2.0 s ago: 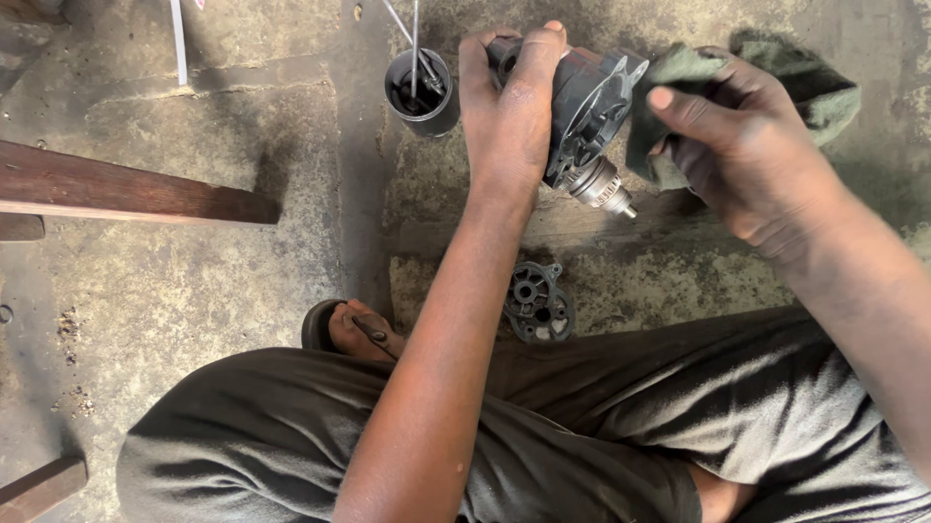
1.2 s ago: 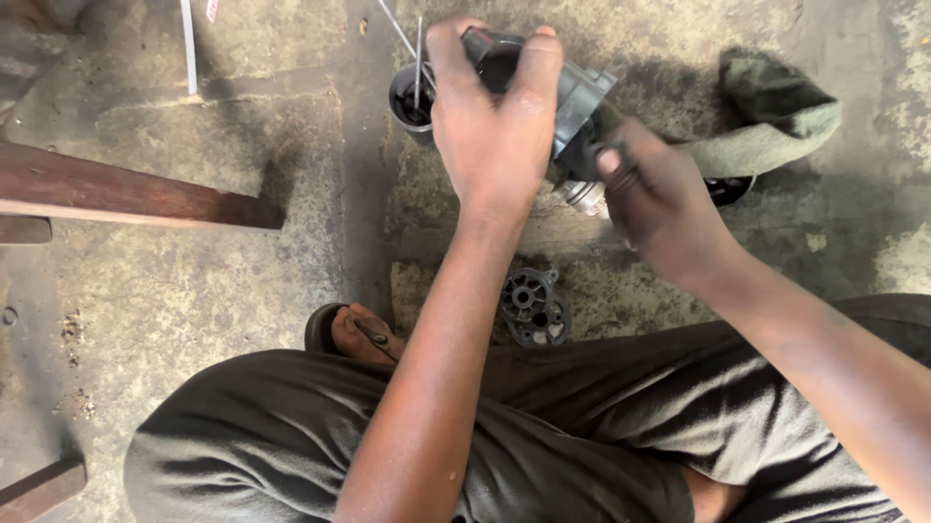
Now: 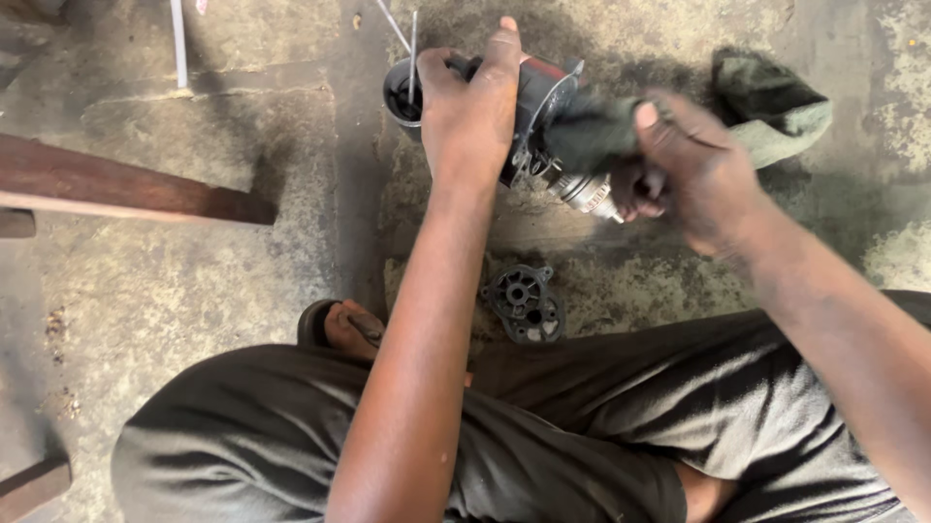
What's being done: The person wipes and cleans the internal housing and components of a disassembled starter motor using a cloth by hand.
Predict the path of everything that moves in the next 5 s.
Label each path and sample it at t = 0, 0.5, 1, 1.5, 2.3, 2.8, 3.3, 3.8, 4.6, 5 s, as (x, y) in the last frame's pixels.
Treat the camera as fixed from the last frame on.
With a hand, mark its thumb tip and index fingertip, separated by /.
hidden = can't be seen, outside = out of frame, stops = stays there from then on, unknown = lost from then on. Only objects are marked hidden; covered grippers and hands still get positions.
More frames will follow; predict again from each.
black and silver starter motor housing: (535, 99) (599, 97) (557, 89) (548, 92) (567, 44) (543, 42) (548, 49) (551, 59) (603, 119) (569, 103)
dark green cloth rag: (749, 128) (756, 116) (697, 83) (746, 100) (757, 106) (722, 69) (727, 100) (696, 103) (710, 114) (706, 137)
left hand: (506, 30)/(454, 53) (578, 75)/(544, 69) (511, 33)/(563, 34) (492, 44)/(546, 43) (526, 14)/outside (479, 1)/outside (501, 14)/(512, 2) (513, 20)/(524, 6) (568, 62)/(616, 76) (519, 50)/(580, 45)
right hand: (636, 116)/(614, 138) (634, 137)/(625, 141) (726, 85)/(692, 111) (637, 145)/(644, 149) (636, 150)/(625, 163) (852, 33)/(790, 84) (818, 18)/(794, 76) outside/(715, 20) (807, 18)/(758, 43) (751, 94)/(776, 53)

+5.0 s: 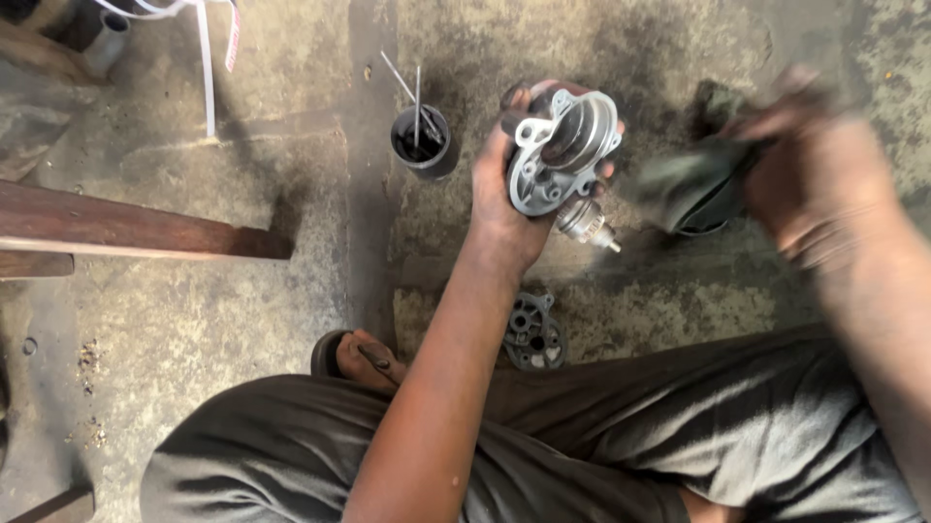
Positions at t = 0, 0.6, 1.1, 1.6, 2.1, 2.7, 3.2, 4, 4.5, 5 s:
black and silver starter motor housing: (564, 145) (561, 142) (561, 144) (554, 141) (579, 141) (579, 122) (560, 134) (558, 139) (559, 137) (598, 152)
dark green cloth rag: (695, 171) (737, 131) (692, 173) (729, 158) (727, 161) (668, 150) (709, 110) (652, 128) (669, 160) (596, 273)
left hand: (517, 100)/(573, 93) (519, 97)/(571, 97) (514, 101)/(572, 101) (540, 105)/(541, 106) (567, 109)/(548, 103) (544, 83)/(570, 92) (513, 89)/(576, 83) (517, 97)/(571, 81) (525, 97)/(559, 93) (591, 125)/(569, 100)
right hand: (735, 133)/(756, 94) (645, 193)/(686, 188) (643, 149)/(657, 157) (606, 199)/(607, 184) (599, 205)/(598, 192) (726, 136)/(674, 152) (814, 49)/(813, 78) (664, 180)/(672, 174) (614, 203)/(604, 174) (583, 244)/(565, 213)

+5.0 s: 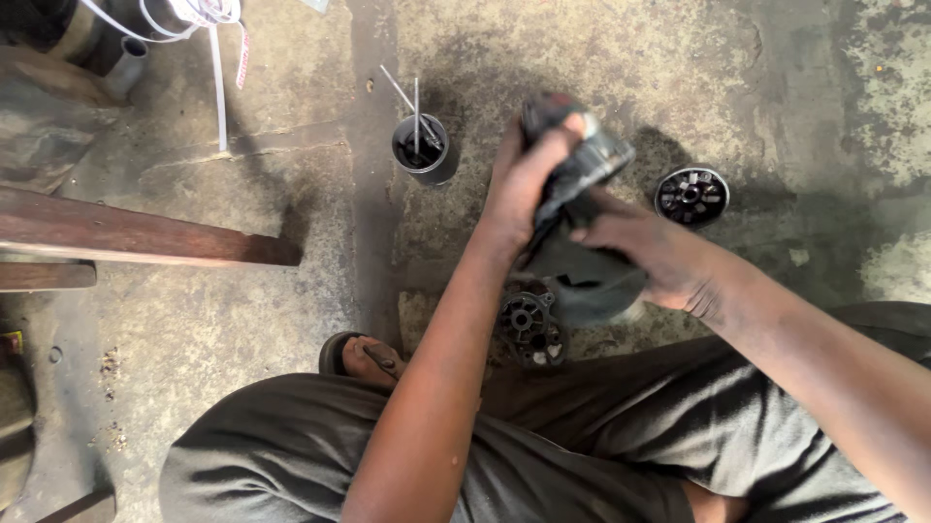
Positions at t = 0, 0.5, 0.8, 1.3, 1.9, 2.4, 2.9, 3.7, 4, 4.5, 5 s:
black and silver starter motor housing: (582, 154) (568, 120) (595, 134) (546, 137) (515, 135) (530, 130) (540, 125) (591, 130) (596, 88) (599, 47) (442, 135)
dark green cloth rag: (585, 270) (568, 269) (581, 310) (565, 299) (671, 202) (587, 160) (621, 142) (786, 123) (813, 109) (817, 98) (710, 168)
left hand: (573, 128)/(554, 106) (593, 115)/(535, 97) (600, 122)/(571, 101) (564, 118)/(523, 82) (458, 101)/(522, 76) (500, 108)/(499, 89) (512, 98)/(513, 65) (624, 151)/(556, 42) (616, 93)/(577, 28) (616, 65)/outside (436, 145)/(419, 96)
right hand: (571, 242)/(555, 213) (572, 206)/(581, 199) (591, 233)/(575, 239) (561, 256)/(542, 226) (713, 126)/(724, 65) (587, 246)/(569, 244) (625, 208)/(614, 199) (909, 36)/outside outside outside (753, 101)/(777, 38)

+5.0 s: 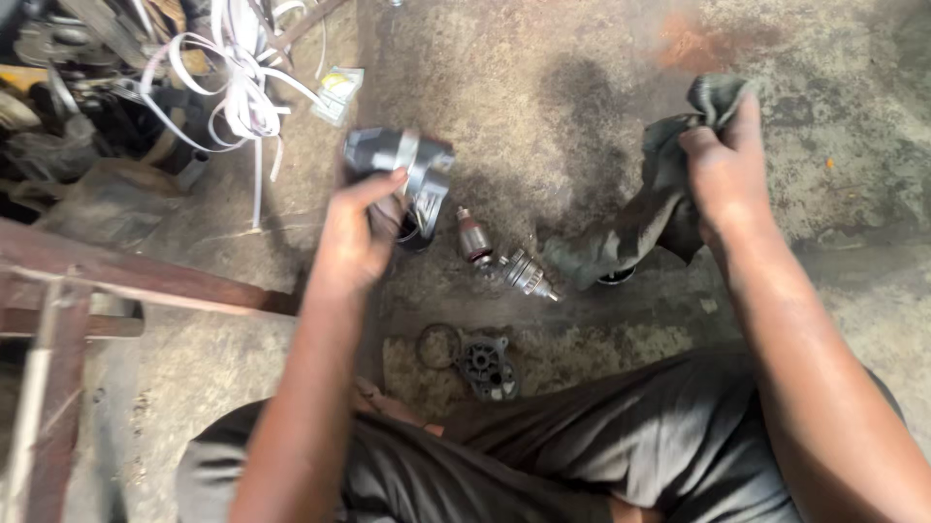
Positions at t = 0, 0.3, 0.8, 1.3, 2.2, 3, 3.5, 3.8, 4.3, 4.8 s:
black and silver starter motor housing: (404, 169) (443, 268) (510, 257) (500, 202) (467, 194) (490, 181) (512, 199) (516, 195) (515, 202) (504, 200)
dark green cloth rag: (658, 200) (601, 228) (635, 230) (573, 197) (656, 225) (531, 239) (538, 287) (527, 278) (562, 229) (518, 296)
left hand: (398, 179)/(384, 132) (408, 231)/(433, 224) (470, 214)/(492, 169) (467, 166)/(463, 131) (404, 153)/(428, 141) (456, 149)/(438, 134) (499, 164)/(471, 135) (510, 157)/(475, 128) (497, 170)/(471, 138) (513, 171)/(452, 139)
right hand: (691, 141)/(710, 86) (604, 208)/(656, 155) (662, 225)/(674, 156) (574, 266)/(549, 242) (714, 187)/(717, 125) (550, 238)/(532, 197) (539, 284)/(538, 285) (520, 274)/(522, 282) (536, 285)/(549, 298) (549, 280)/(549, 278)

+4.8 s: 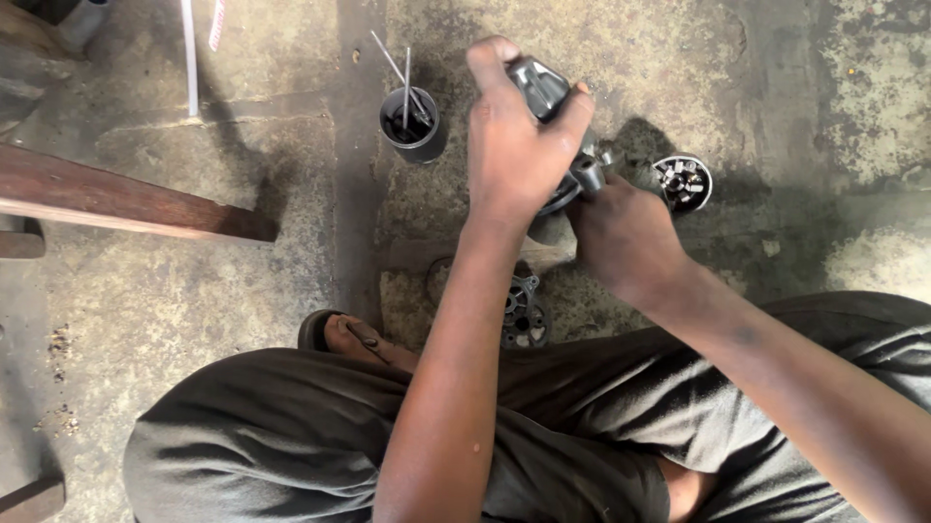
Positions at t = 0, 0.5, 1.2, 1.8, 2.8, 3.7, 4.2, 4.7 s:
black and silver starter motor housing: (564, 128) (581, 133) (560, 127) (539, 123) (516, 125) (588, 149) (578, 162) (609, 148)
dark green cloth rag: (553, 244) (630, 168) (627, 158) (577, 171) (602, 115) (650, 214) stops
left hand: (578, 94)/(513, 55) (570, 76)/(527, 48) (534, 73)/(505, 58) (498, 70)/(538, 76) (480, 76)/(516, 78) (552, 71)/(542, 85) (535, 80)/(577, 102) (569, 64)/(594, 98)
right hand: (591, 226)/(591, 224) (590, 236)/(614, 254) (574, 238)/(552, 241) (605, 189)/(626, 144) (589, 232)/(574, 225) (638, 149)/(647, 127) (633, 147)/(641, 128) (665, 124)/(665, 106)

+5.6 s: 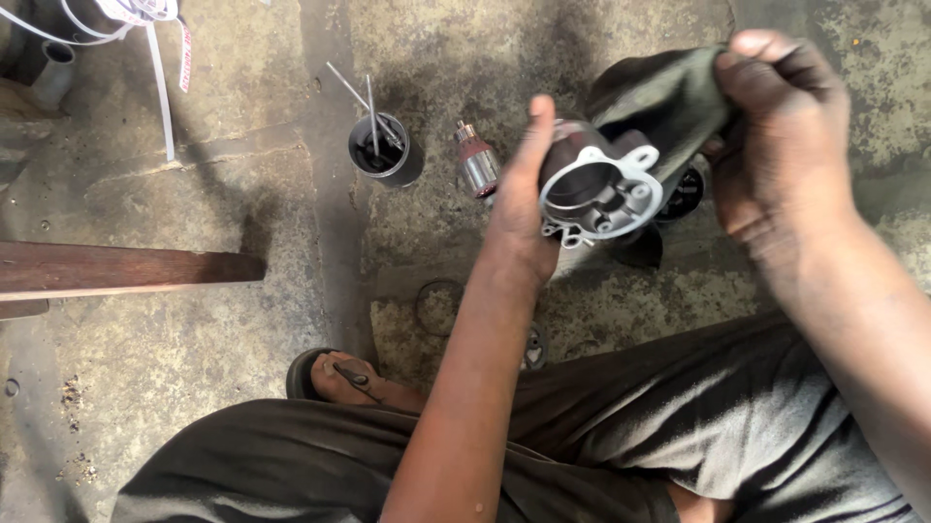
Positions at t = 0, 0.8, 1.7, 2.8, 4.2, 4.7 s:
black and silver starter motor housing: (596, 183) (563, 150) (547, 163) (484, 156) (498, 151) (503, 156)
dark green cloth rag: (666, 108) (683, 172) (573, 341) (556, 271) (545, 189) (573, 175)
left hand: (539, 105)/(588, 141) (515, 107)/(528, 79) (496, 147)/(514, 107) (397, 135)/(454, 106) (422, 131)/(469, 112) (441, 122)/(458, 111)
right hand: (729, 61)/(742, 43) (586, 286)/(579, 292) (627, 305)/(635, 322) (643, 263)/(669, 272) (593, 293)/(565, 272) (598, 239)/(575, 227)

